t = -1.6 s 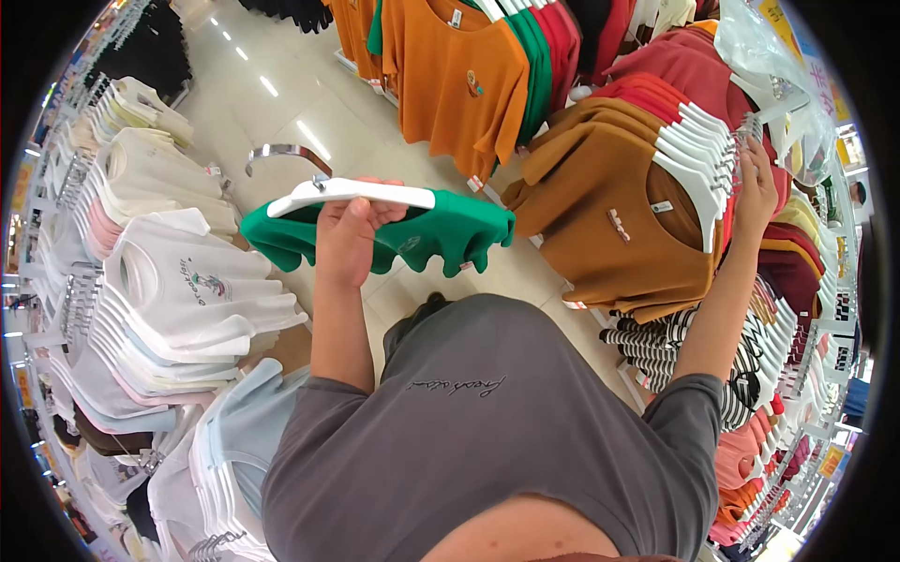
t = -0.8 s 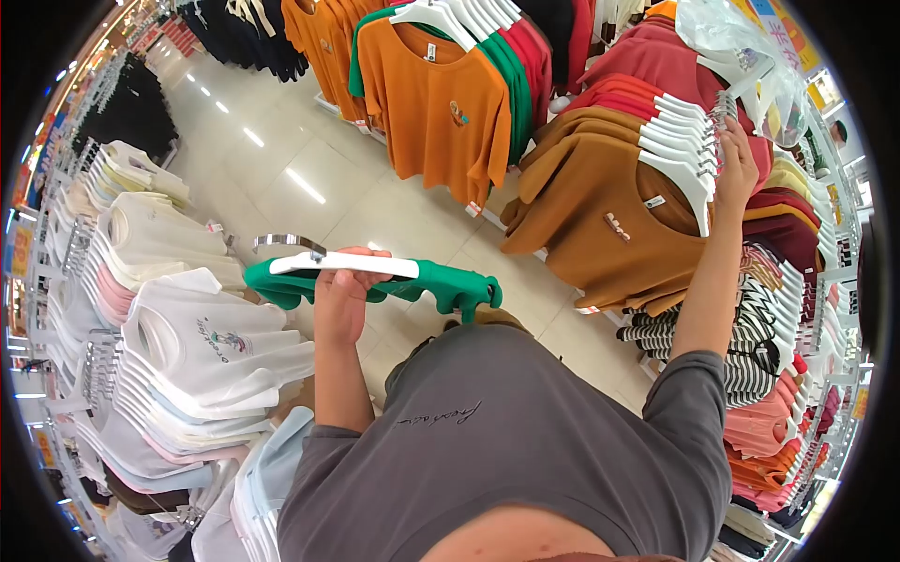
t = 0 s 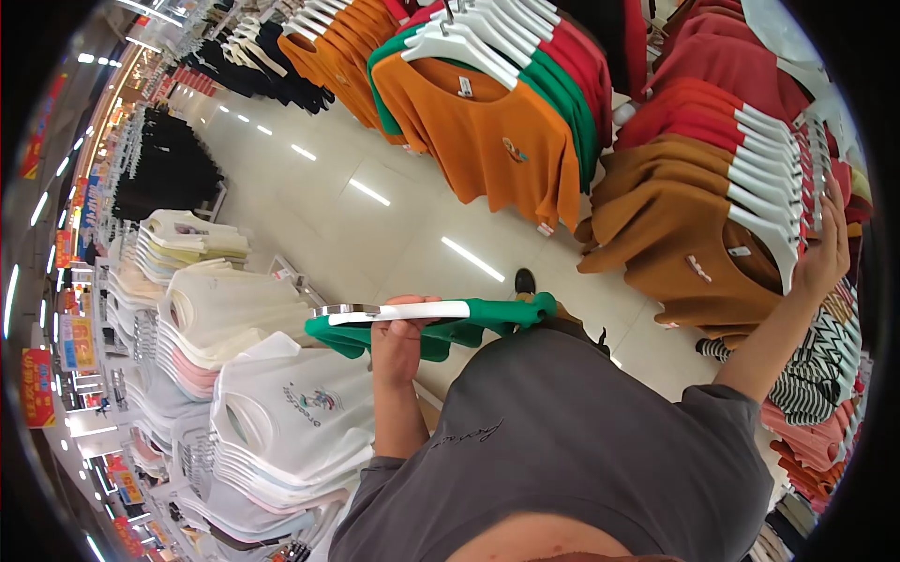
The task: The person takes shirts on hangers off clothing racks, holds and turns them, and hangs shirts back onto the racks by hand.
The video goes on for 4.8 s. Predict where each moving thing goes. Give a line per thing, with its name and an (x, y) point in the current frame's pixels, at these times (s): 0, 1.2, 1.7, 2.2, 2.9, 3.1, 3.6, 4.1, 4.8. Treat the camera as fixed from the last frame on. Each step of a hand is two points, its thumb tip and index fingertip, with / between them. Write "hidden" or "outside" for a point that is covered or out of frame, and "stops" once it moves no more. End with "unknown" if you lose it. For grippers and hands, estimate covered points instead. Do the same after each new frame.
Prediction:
green shirt on white hanger: (429, 319) (438, 178) (390, 173) (382, 166) (456, 124) (473, 119) (476, 121) (468, 126) (468, 126)
orange shirt on white hanger: (481, 140) (481, 140) (481, 130) (493, 137) (585, 311) (585, 334) (580, 310) (525, 239) (495, 242)
left hand: (399, 324)/(418, 298) (415, 149)/(444, 139) (367, 163)/(382, 141) (354, 151)/(378, 136) (418, 50)/(457, 60) (441, 40)/(476, 52) (456, 58)/(483, 74) (500, 194)/(500, 195) (480, 218)/(471, 197)
right hand: (826, 211)/(822, 191) (756, 142)/(753, 104) (480, 79)/(497, 60) (505, 89)/(522, 85) (600, 331)/(609, 327) (598, 344)/(606, 344) (583, 310)/(591, 309) (557, 252)/(565, 253) (509, 227)/(520, 228)

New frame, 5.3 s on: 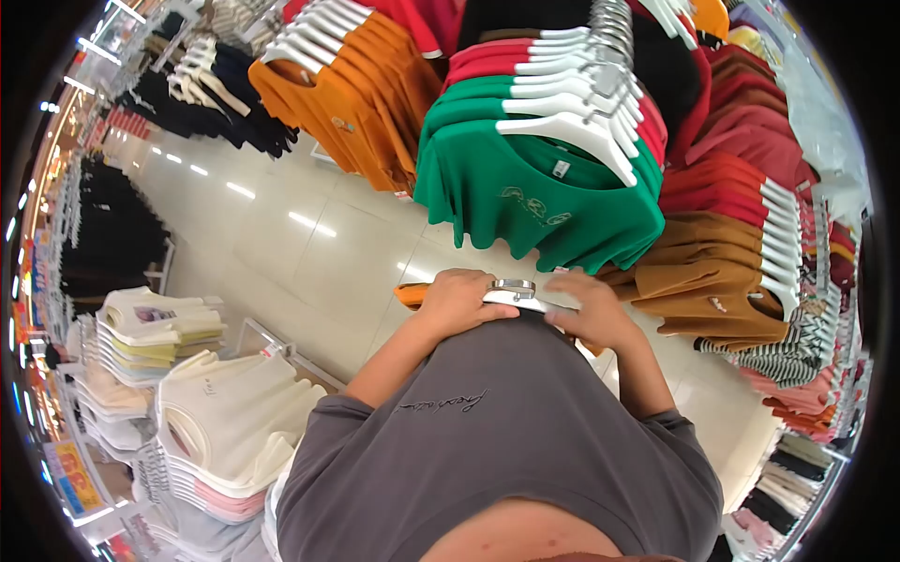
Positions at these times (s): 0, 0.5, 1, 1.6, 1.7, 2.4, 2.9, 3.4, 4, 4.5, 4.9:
orange shirt on white hanger: (515, 299) (433, 301) (414, 303) (397, 313) (396, 312) (325, 283) (281, 191) (292, 106) stops
left hand: (515, 314)/(495, 292) (425, 310)/(398, 299) (399, 313)/(375, 302) (379, 328)/(358, 315) (376, 328)/(356, 315) (299, 283)/(289, 278) (250, 164)/(242, 167) (249, 74)/(250, 65) (263, 70)/(271, 63) (254, 10)/(262, 2) (262, 13)/outside
right hand: (563, 309)/(562, 292) (623, 212)/(644, 178) (617, 211)/(639, 182) (431, 296)/(432, 263) (411, 324)/(409, 291) (346, 268)/(345, 253) (314, 169)/(325, 166) (314, 106)/(326, 103) (309, 105)/(328, 98) (264, 23)/(283, 13) (271, 13)/(284, 7)

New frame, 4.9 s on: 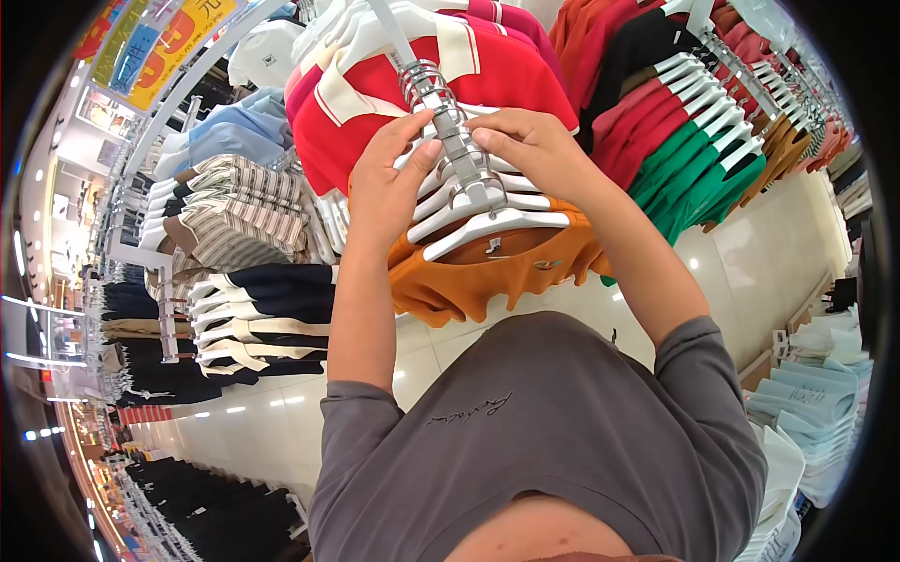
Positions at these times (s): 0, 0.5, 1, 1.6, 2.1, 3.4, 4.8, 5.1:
left hand: (440, 148)/(430, 117) (407, 95)/(406, 83) (406, 96)/(408, 86) (412, 101)/(414, 93) (430, 116)/(425, 102) (427, 139)/(422, 140) (440, 169)/(436, 154) (426, 200)/(415, 177)
right hand: (481, 138)/(468, 127) (462, 93)/(456, 78) (450, 86)/(442, 78) (455, 94)/(452, 91) (463, 116)/(460, 104) (482, 158)/(482, 151) (502, 192)/(492, 175) (558, 196)/(551, 177)

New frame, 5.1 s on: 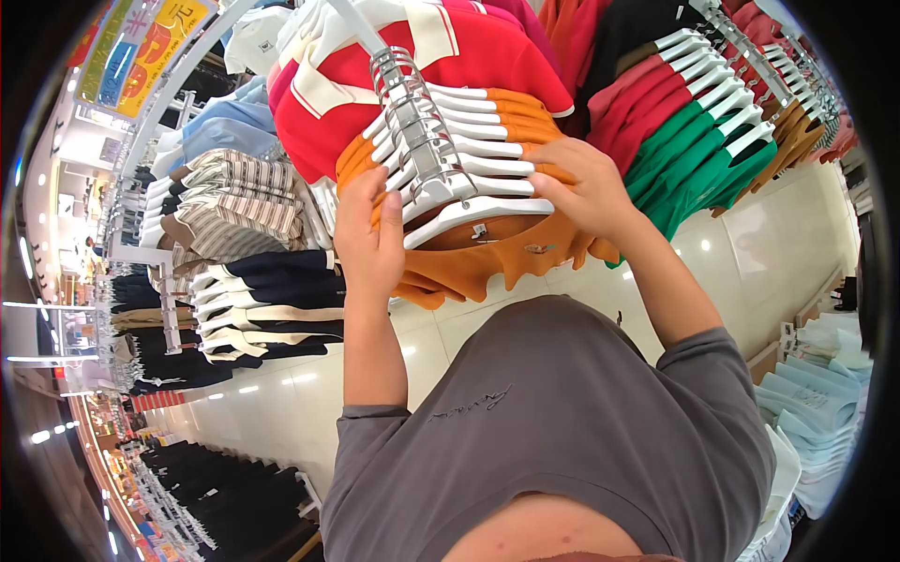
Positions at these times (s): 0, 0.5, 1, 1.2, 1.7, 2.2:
left hand: (394, 194)/(383, 171) (367, 223)/(353, 207) (337, 206)/(337, 193) (338, 193)/(346, 180) (329, 195)/(332, 185) (345, 210)/(332, 191)
right hand: (536, 184)/(530, 163) (578, 179)/(579, 155) (590, 137)/(584, 134) (566, 139)/(548, 153) (567, 127)/(552, 139) (580, 144)/(583, 138)

